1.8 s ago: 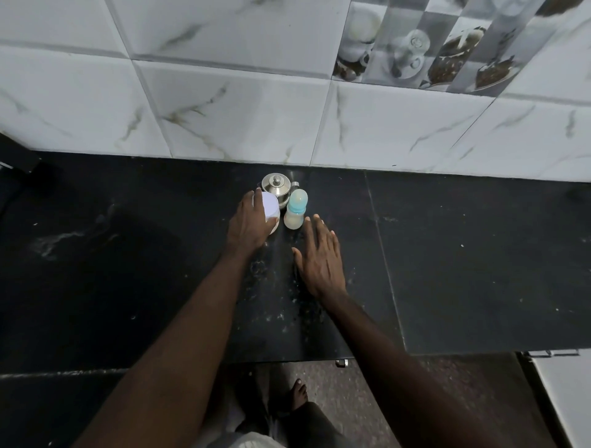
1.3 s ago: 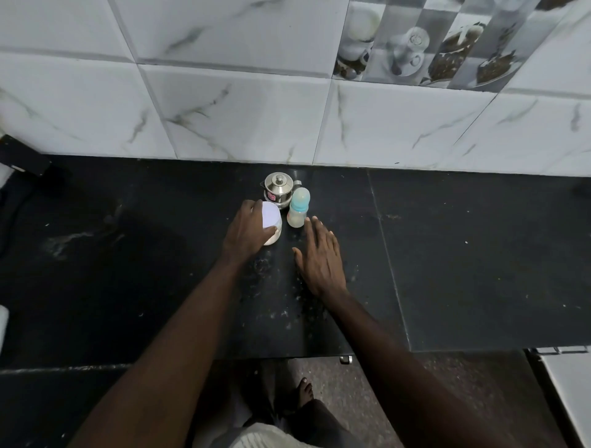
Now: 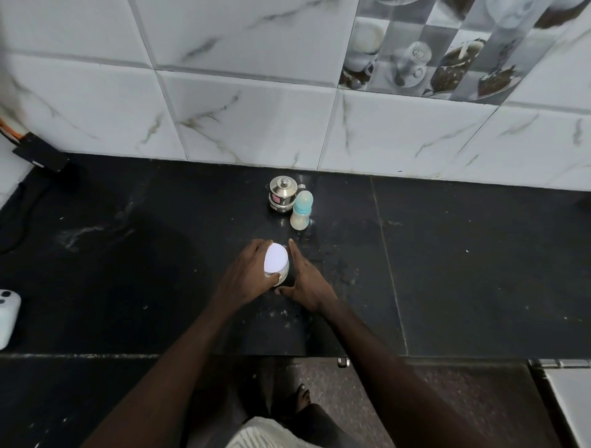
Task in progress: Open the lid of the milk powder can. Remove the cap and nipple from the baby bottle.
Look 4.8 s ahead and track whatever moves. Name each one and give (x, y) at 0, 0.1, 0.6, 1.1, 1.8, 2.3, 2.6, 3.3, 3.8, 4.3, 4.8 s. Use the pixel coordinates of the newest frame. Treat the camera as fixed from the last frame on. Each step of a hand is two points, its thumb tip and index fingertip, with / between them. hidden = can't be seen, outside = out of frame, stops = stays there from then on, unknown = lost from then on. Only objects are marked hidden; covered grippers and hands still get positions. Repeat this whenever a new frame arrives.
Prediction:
clear jar of milk powder: (279, 272) (279, 272) (279, 285) (280, 286) (279, 285) (279, 287) (279, 284) (279, 277) (278, 271) (273, 270) (276, 265)
round lavender lid: (274, 258) (274, 259) (275, 273) (276, 275) (275, 273) (277, 273) (279, 270) (284, 271) (261, 271) (254, 305) (254, 302)
left hand: (277, 278)/(269, 243) (277, 280)/(269, 243) (276, 295)/(271, 256) (279, 297)/(272, 259) (278, 296)/(274, 257) (287, 293)/(278, 251) (286, 283)/(274, 253) (296, 280)/(283, 254) (278, 283)/(255, 257) (270, 315)/(245, 301) (286, 245)/(265, 232)
right hand: (277, 293)/(294, 240) (275, 293)/(294, 239) (272, 303)/(293, 253) (269, 300)/(290, 258) (270, 300)/(278, 269) (272, 294)/(282, 265) unknown

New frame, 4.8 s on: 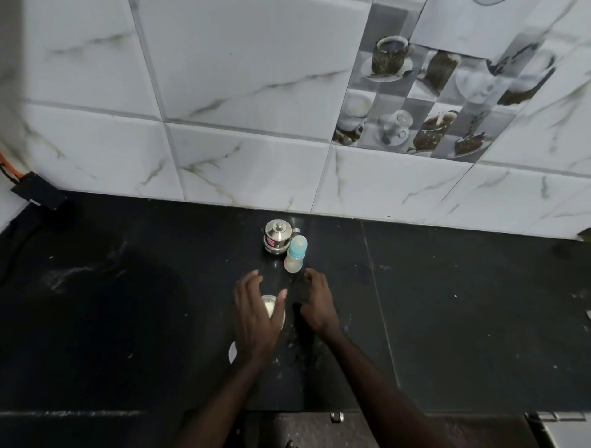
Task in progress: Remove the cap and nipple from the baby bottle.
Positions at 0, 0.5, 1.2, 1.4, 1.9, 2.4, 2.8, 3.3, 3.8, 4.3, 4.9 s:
clear baby bottle: (294, 263) (294, 263) (295, 270) (296, 279) (303, 305) (305, 325) stops
clear plastic bottle cap: (299, 243) (299, 243) (303, 249) (304, 257) (312, 285) (312, 304) (310, 307) (311, 308) (342, 308) (346, 321) (338, 317)
bottle nipple with teal ring: (296, 251) (296, 251) (302, 255) (302, 264) (310, 291) (310, 310) stops
left hand: (281, 291)/(261, 278) (302, 251)/(298, 231) (305, 257)/(299, 245) (306, 267)/(302, 260) (314, 297)/(316, 284) (315, 315)/(318, 299) (306, 324)/(312, 301) stops
right hand: (300, 303)/(304, 274) (305, 286)/(309, 270) (307, 289)/(312, 271) (309, 292)/(307, 275) (304, 312)/(306, 295) (300, 330)/(307, 311) (300, 319)/(310, 299) (312, 322)/(309, 297) (333, 318)/(338, 296) (338, 333)/(353, 309) (332, 320)/(339, 289)

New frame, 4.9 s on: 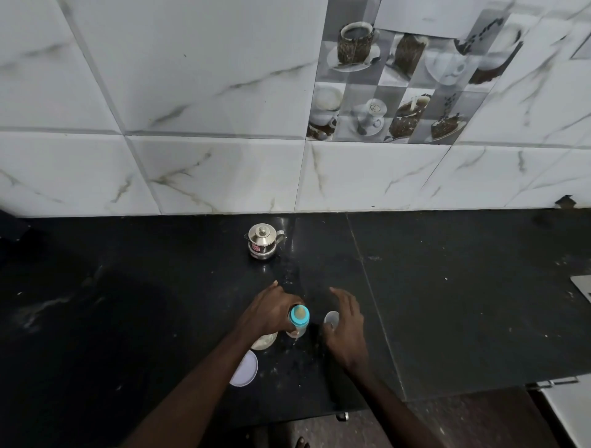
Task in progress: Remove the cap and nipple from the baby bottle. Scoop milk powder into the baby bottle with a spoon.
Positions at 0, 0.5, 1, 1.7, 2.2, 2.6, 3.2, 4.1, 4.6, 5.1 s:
clear jar of milk powder: (264, 340) (264, 340) (264, 340) (264, 340) (264, 340) (264, 340) (264, 340) (251, 338) (249, 337) (254, 332)
clear baby bottle: (296, 330) (290, 333) (289, 335) (292, 330) (292, 326) (281, 327) stops
bottle nipple with teal ring: (299, 315) (296, 316) (295, 318) (313, 314) (312, 317) stops
left hand: (297, 329)/(301, 308) (298, 324)/(297, 297) (296, 330)/(297, 298) (294, 330)/(297, 305) (300, 335)/(302, 297) (254, 259)/(256, 259) (232, 309)/(251, 291) (259, 357)/(255, 311) (253, 355)/(257, 316) (253, 349)/(254, 315)
right hand: (326, 324)/(330, 291) (292, 324)/(296, 297) (303, 327)/(290, 294) (310, 314)/(319, 311) (309, 319)/(317, 313) (309, 316)/(313, 309) (289, 306)/(284, 303) (259, 329)/(257, 319) (252, 323)/(252, 316) (257, 320)/(255, 315)

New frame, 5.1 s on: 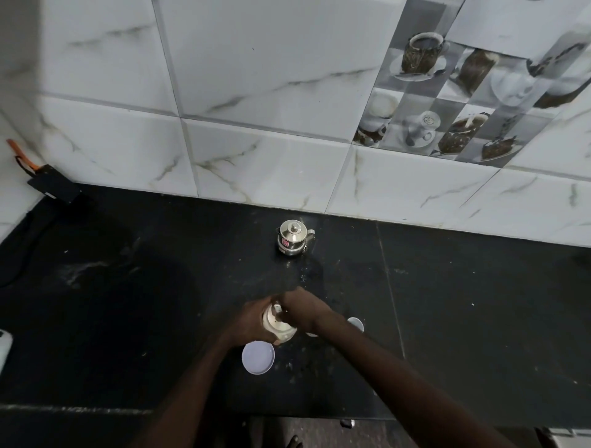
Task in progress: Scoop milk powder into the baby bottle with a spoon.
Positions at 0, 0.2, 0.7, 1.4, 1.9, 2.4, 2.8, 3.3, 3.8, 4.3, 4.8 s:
small pale green scoop: (278, 318) (280, 320) (283, 318) (287, 315) (287, 313) (291, 312) (291, 312) (288, 318) (329, 307) (323, 316) (324, 317)
left hand: (274, 341)/(278, 308) (281, 340)/(282, 300) (286, 342)/(276, 315) (282, 344)/(289, 304) (280, 344)/(290, 305) (280, 345)/(289, 304) (281, 345)/(292, 304) (280, 344)/(288, 303) stops
right hand: (282, 314)/(280, 308) (289, 312)/(295, 317) (281, 316)/(279, 311) (309, 328)/(297, 320) (308, 324)/(297, 318) (314, 327)/(302, 321) (316, 327)/(301, 323) (308, 332)/(301, 325) (346, 328)/(344, 315) (339, 343)/(336, 329) (335, 351)/(331, 333)

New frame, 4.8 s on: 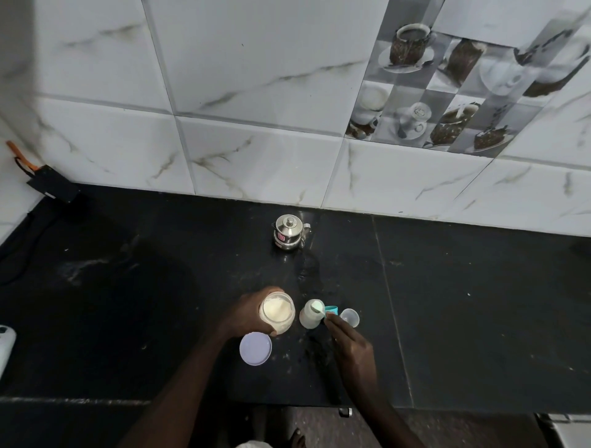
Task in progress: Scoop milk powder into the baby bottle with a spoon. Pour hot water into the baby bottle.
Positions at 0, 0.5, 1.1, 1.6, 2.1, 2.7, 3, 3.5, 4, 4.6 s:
round lavender lid: (256, 348) (256, 348) (256, 348) (256, 348) (256, 348) (260, 343) (245, 302) (281, 296) (269, 302) (253, 335)
small pale green scoop: (318, 307) (317, 306) (317, 306) (320, 299) (299, 302) (276, 306) stops
left hand: (274, 336)/(283, 295) (285, 343)/(284, 275) (310, 319)/(324, 286) (312, 316)/(322, 276) (239, 312)/(236, 294) (276, 369)/(250, 343) (263, 317)/(240, 291) (268, 320)/(262, 300) (275, 325)/(259, 306) (272, 383)/(247, 348)
right hand: (329, 340)/(326, 323) (329, 338)/(325, 319) (328, 332)/(323, 319) (336, 318)/(329, 309) (290, 328)/(280, 319) (310, 310)/(299, 306) (314, 301)/(303, 294) (276, 308)/(280, 279) (271, 317)/(277, 276) (306, 236)/(306, 223)

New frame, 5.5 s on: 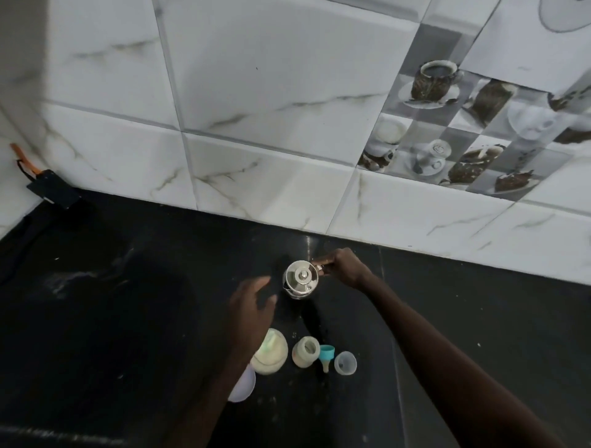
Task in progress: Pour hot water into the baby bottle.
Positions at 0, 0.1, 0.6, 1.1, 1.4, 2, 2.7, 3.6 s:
small steel pot with lid: (301, 279) (305, 289) (322, 307) (321, 317) (320, 322) (321, 331) (318, 337) (317, 340)
left hand: (274, 300)/(268, 280) (302, 291)/(293, 266) (327, 320)/(321, 295) (327, 334)/(310, 306) (326, 345)/(313, 309) (319, 356)/(312, 311) (316, 361)/(311, 320) (317, 360)/(313, 316)
right hand: (322, 273)/(313, 264) (325, 278)/(314, 270) (331, 284)/(324, 284) (331, 296)/(317, 297) (327, 306)/(318, 305) (325, 317)/(315, 314) (319, 325)/(318, 322) (321, 324)/(326, 325)

